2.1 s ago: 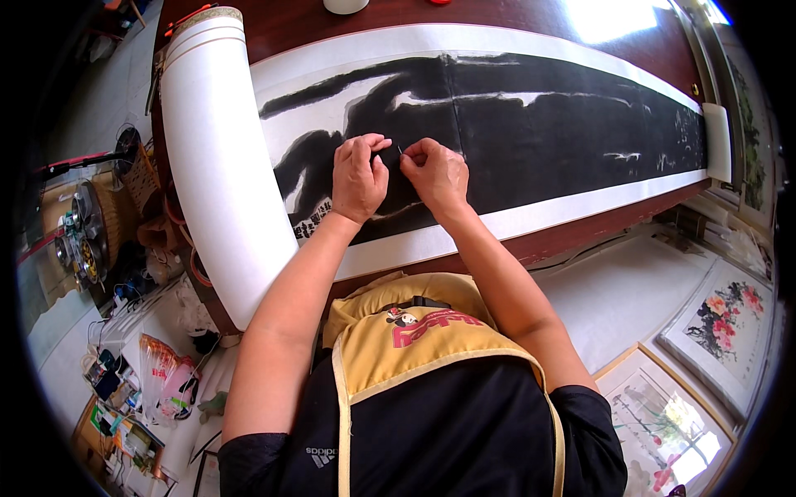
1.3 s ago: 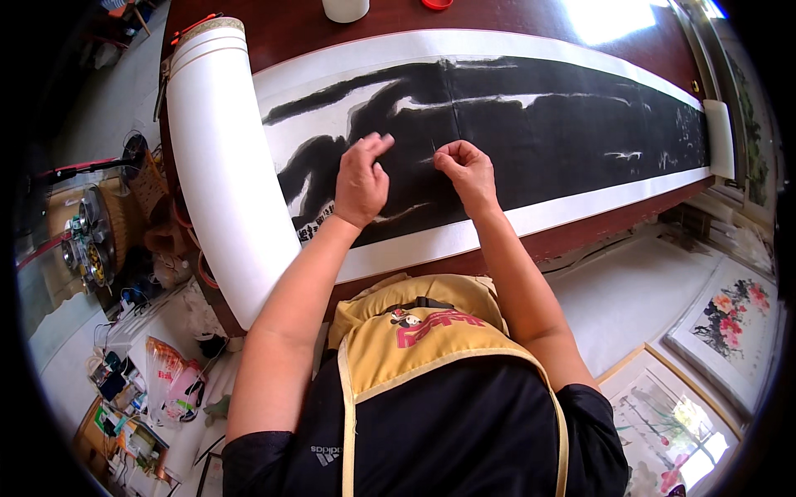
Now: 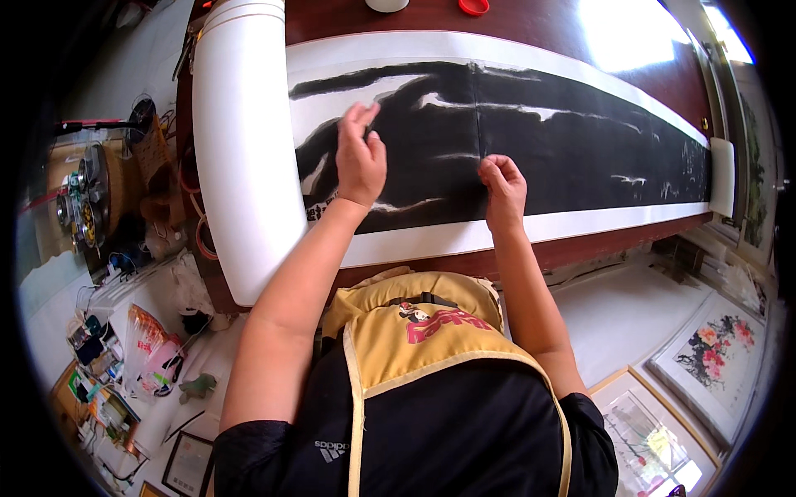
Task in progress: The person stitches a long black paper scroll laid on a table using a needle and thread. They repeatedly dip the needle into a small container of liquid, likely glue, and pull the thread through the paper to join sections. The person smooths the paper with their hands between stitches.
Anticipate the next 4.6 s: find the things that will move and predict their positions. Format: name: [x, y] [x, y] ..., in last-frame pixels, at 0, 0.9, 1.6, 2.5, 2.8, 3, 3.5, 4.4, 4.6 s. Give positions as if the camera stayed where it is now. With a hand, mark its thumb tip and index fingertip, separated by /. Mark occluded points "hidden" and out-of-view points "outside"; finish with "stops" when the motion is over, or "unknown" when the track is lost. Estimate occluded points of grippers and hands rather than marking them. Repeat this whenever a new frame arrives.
thin metal needle: [480, 158] [485, 196] [493, 197] [500, 202] [542, 206] [556, 204] [565, 196] [538, 164] [534, 162]
left hand: [374, 135]/[363, 104] [424, 211]/[416, 200] [442, 172]/[407, 128] [447, 171]/[435, 127] [480, 217]/[488, 175] [507, 227]/[517, 188] [522, 198]/[520, 157] [507, 180]/[506, 139] [507, 180]/[507, 140]
right hand: [483, 161]/[484, 164] [490, 190]/[492, 192] [496, 194]/[498, 196] [501, 207]/[501, 209] [540, 212]/[540, 213] [556, 211]/[556, 212] [565, 202]/[565, 203] [542, 171]/[541, 171] [540, 169]/[539, 168]

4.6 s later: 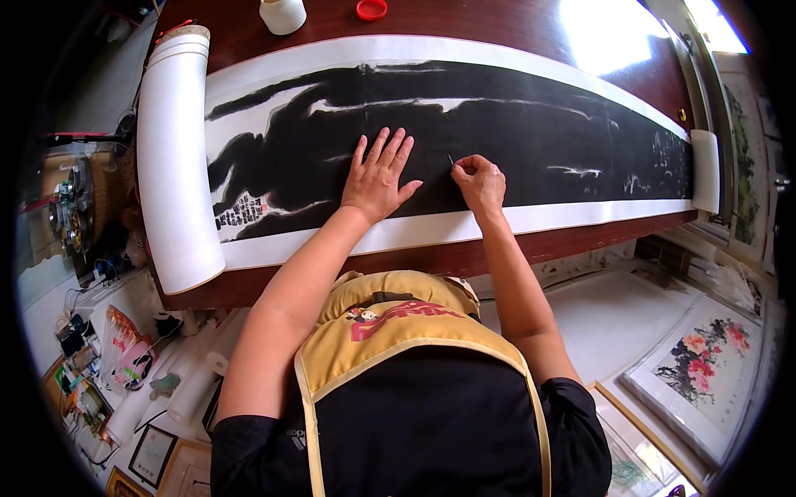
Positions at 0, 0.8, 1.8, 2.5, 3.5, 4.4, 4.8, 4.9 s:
thin metal needle: [451, 160] [468, 157] [473, 165] [461, 194] [438, 205] [435, 213] stops
left hand: [416, 181]/[411, 139] [435, 193]/[435, 151] [345, 180]/[311, 135] [324, 182]/[294, 142] [347, 194]/[333, 147] [323, 177]/[311, 160] [335, 173]/[326, 154] [338, 176]/[330, 156]
right hand: [456, 167]/[459, 167] [470, 162]/[470, 162] [472, 172]/[474, 174] [462, 200]/[464, 202] [438, 212]/[440, 214] [434, 220]/[435, 222] stops

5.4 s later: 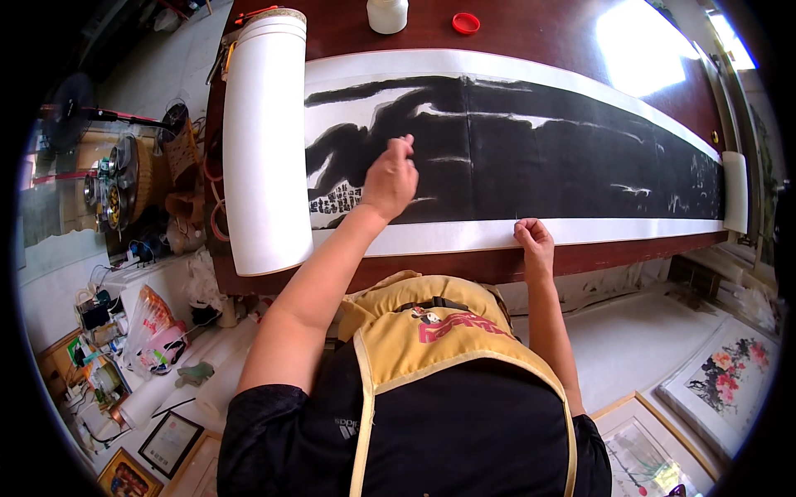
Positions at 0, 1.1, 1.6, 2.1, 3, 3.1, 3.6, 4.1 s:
thin metal needle: [517, 219] [517, 217] [518, 226] [470, 234] hidden hidden hidden hidden
left hand: [406, 164]/[404, 150] [405, 170]/[417, 148] [376, 207]/[374, 181] [405, 257]/[404, 224] [405, 260]/[404, 230] [404, 260]/[403, 230] [401, 261]/[400, 231] [412, 188]/[408, 166]
right hand: [516, 225]/[517, 227] [517, 224]/[517, 225] [518, 233]/[519, 235] [471, 241]/[474, 241] [434, 174]/[424, 149] [431, 176]/[421, 149] [433, 176]/[429, 163] [444, 178]/[438, 164]

